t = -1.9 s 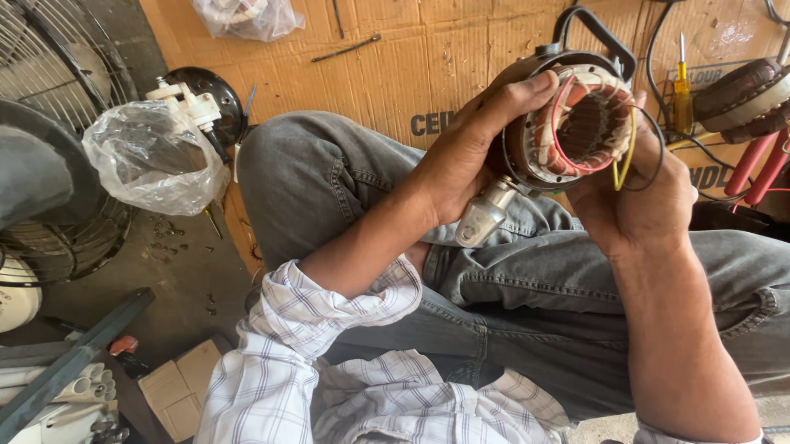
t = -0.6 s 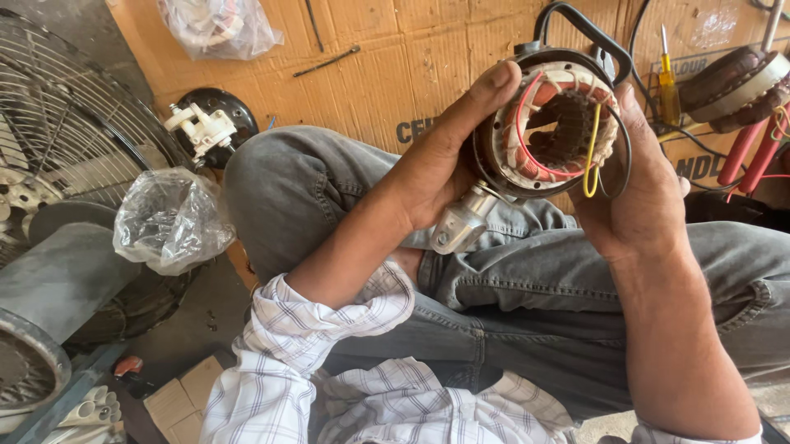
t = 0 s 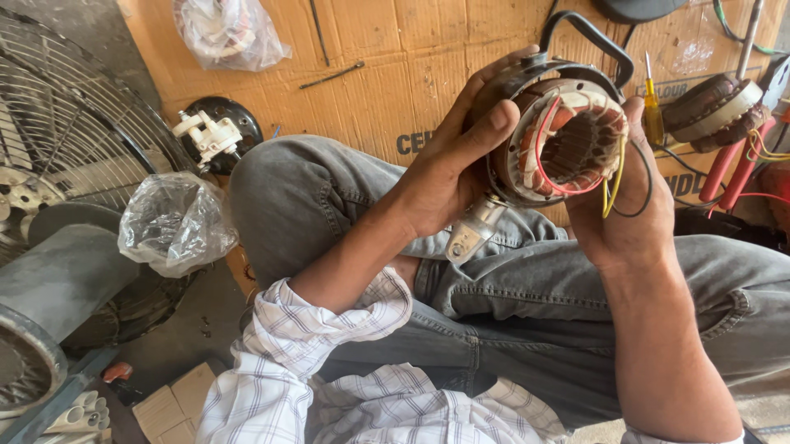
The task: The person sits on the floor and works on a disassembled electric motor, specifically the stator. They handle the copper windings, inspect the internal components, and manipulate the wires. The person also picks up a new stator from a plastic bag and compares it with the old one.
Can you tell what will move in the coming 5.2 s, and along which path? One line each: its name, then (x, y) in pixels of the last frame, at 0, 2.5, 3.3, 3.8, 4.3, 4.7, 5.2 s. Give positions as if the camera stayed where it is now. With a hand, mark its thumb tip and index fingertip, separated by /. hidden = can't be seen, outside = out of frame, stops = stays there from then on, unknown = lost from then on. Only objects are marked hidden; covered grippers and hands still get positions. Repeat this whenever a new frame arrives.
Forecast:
black motor housing with stator and handle: (555, 133) (493, 38) (450, 68) stops
left hand: (496, 112)/(521, 55) (456, 94)/(458, 52) unknown

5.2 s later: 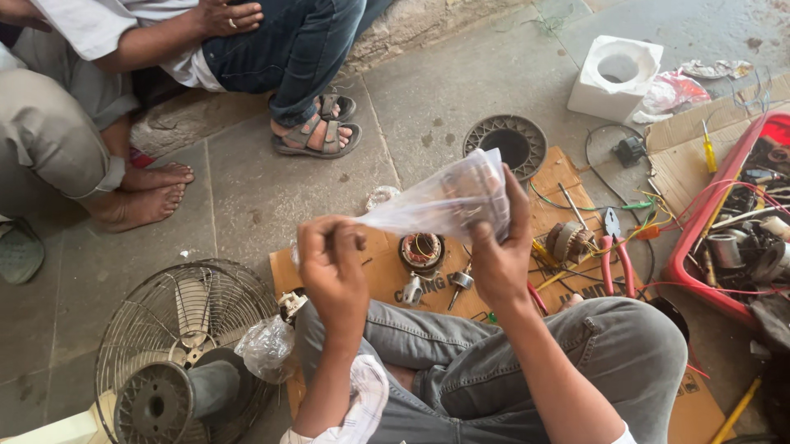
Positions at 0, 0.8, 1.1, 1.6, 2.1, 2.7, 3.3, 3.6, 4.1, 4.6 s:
copper-wound stator with lead wires: (476, 197) (468, 207) (479, 196) (454, 199) (433, 209) (389, 233) (353, 260) (360, 271) (380, 288) (357, 281)
clear plastic bag: (438, 205) (418, 217) (448, 221) (413, 215) (392, 241) (380, 251) (529, 208) (513, 232) (497, 222) (494, 232)
left hand: (349, 225)/(351, 226) (392, 256)/(325, 241) (369, 267)/(346, 267) (361, 257)/(369, 235) (340, 272)/(350, 251) (380, 261)/(383, 241) (366, 284)/(361, 273) (379, 299)/(369, 287) (381, 315)/(378, 308) (379, 310)/(366, 295)
right hand: (486, 227)/(505, 170) (468, 247)/(489, 188) (533, 202)/(486, 183) (494, 219)/(478, 180) (473, 226)/(464, 197) (448, 218)/(450, 216) (577, 188)/(576, 192) (554, 210)/(549, 203) (526, 209)/(529, 198) (522, 219)/(528, 210)

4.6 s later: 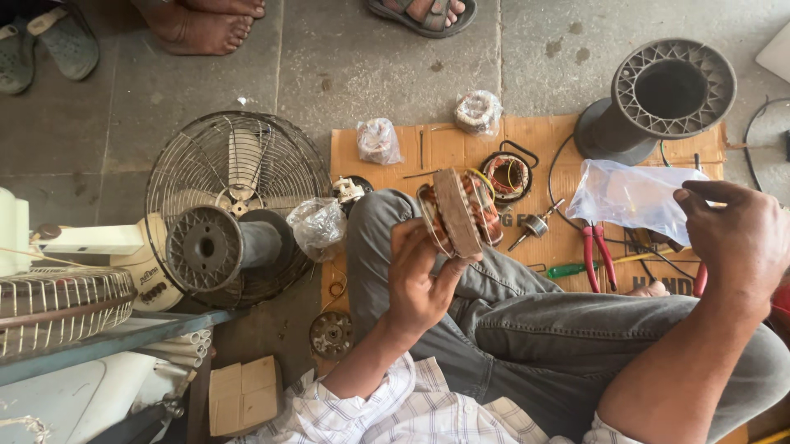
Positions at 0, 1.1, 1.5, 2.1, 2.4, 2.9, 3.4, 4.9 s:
copper-wound stator with lead wires: (458, 213) (448, 196) (467, 218) (467, 230) (470, 226) (449, 211) (430, 202) (452, 215)
clear plastic bag: (636, 199) (645, 187) (637, 171) stops
left hand: (474, 257)/(464, 235) (399, 203)/(420, 193) (415, 220)/(443, 211) (479, 264)/(474, 217) (473, 245)/(468, 204) (424, 219)/(445, 183) (423, 224)/(430, 174) (466, 245)/(438, 196)
right hand: (682, 194)/(695, 185) (674, 188)/(701, 163) (498, 281)/(503, 236) (498, 237)/(504, 216) (495, 233)/(498, 205) (566, 291)/(560, 289) (738, 192)/(727, 191) (496, 233)/(488, 169)

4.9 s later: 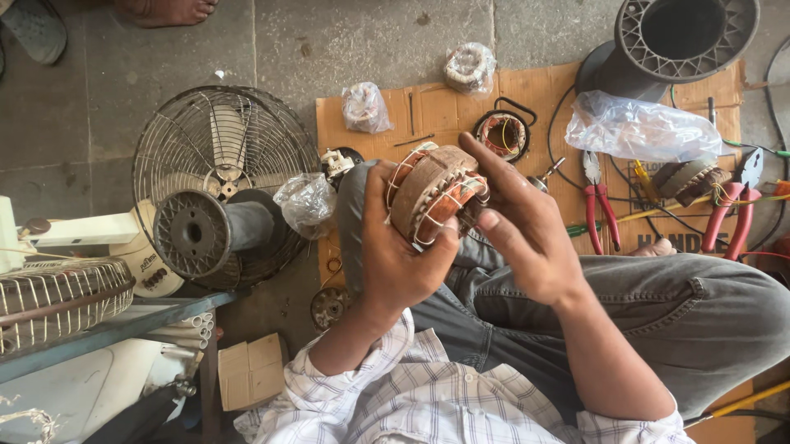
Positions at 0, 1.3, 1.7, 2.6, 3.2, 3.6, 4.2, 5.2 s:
copper-wound stator with lead wires: (436, 194) (480, 195) (495, 183) (513, 202) (524, 196) (520, 197) (537, 193) outside
left hand: (453, 225)/(421, 173) (512, 241)/(482, 189) (499, 239)/(476, 201) (497, 293)/(455, 181) (522, 273)/(508, 225) (522, 276)/(506, 236) (486, 231)/(497, 220) (649, 347)/(671, 261)
right hand: (482, 212)/(473, 140) (500, 177)/(487, 141) (527, 175)/(494, 133) (521, 263)/(559, 141) (538, 224)/(534, 134) (581, 204)/(520, 134) (630, 160)/(513, 145) outside/(659, 143)

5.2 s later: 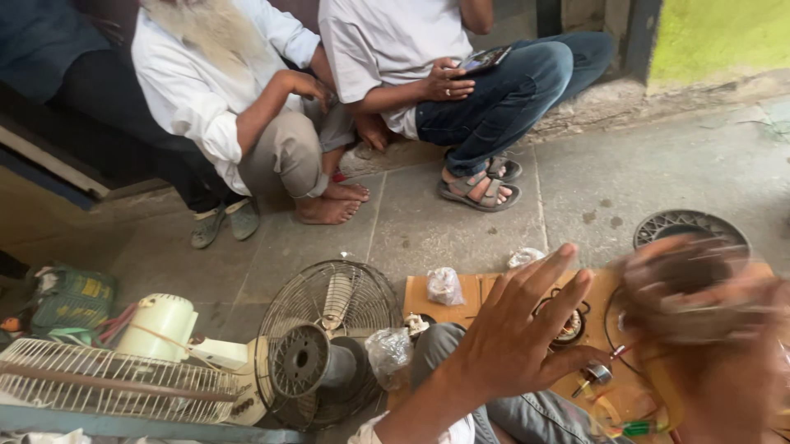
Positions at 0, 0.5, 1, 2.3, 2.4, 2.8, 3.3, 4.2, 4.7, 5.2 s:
copper-wound stator with lead wires: (691, 291) hidden hidden (788, 403) (780, 400) (738, 370) (706, 365) (644, 329) (608, 302) (594, 301)
left hand: (602, 371)/(579, 298) outside/(618, 434) outside outside/(706, 417) outside/(694, 402) (666, 443)/(654, 393) (645, 433)/(642, 377) (634, 392)/(615, 341) (596, 355)/(584, 335) (578, 345)/(572, 329)
right hand: (678, 294)/(603, 284) (722, 311)/(631, 291) (772, 339)/(676, 292) (745, 436)/(741, 301) (733, 441)/(738, 303) (746, 438)/(739, 310) (724, 396)/(706, 313) (668, 332)/(656, 294) (623, 354)/(629, 317) (624, 340)/(623, 315)

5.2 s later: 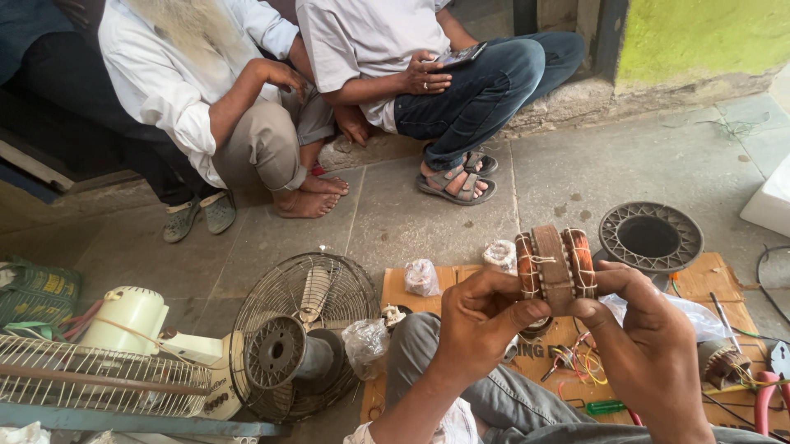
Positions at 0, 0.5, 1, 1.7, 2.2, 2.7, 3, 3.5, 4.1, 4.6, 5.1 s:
copper-wound stator with lead wires: (554, 269) (557, 259) (569, 260) (582, 257) (550, 260) (564, 276) (569, 272) (543, 268) (538, 263) (520, 279) (513, 286)
left hand: (540, 309)/(534, 296) (548, 303)/(540, 256) (553, 309)/(549, 273) (559, 301)/(554, 277) (543, 295)/(544, 269) (556, 327)/(557, 300) (557, 332)/(554, 292) (521, 309)/(520, 279) (505, 288)/(508, 247) (476, 282)/(497, 251) (508, 329)/(483, 277)
right hand: (581, 304)/(580, 281) (582, 301)/(582, 271) (594, 299)/(585, 270) (612, 291)/(608, 285) (576, 300)/(583, 281) (595, 300)/(591, 278) (598, 302)/(599, 277) (563, 311)/(581, 277) (535, 316)/(534, 298) (533, 329)/(559, 247) outside/(523, 410)

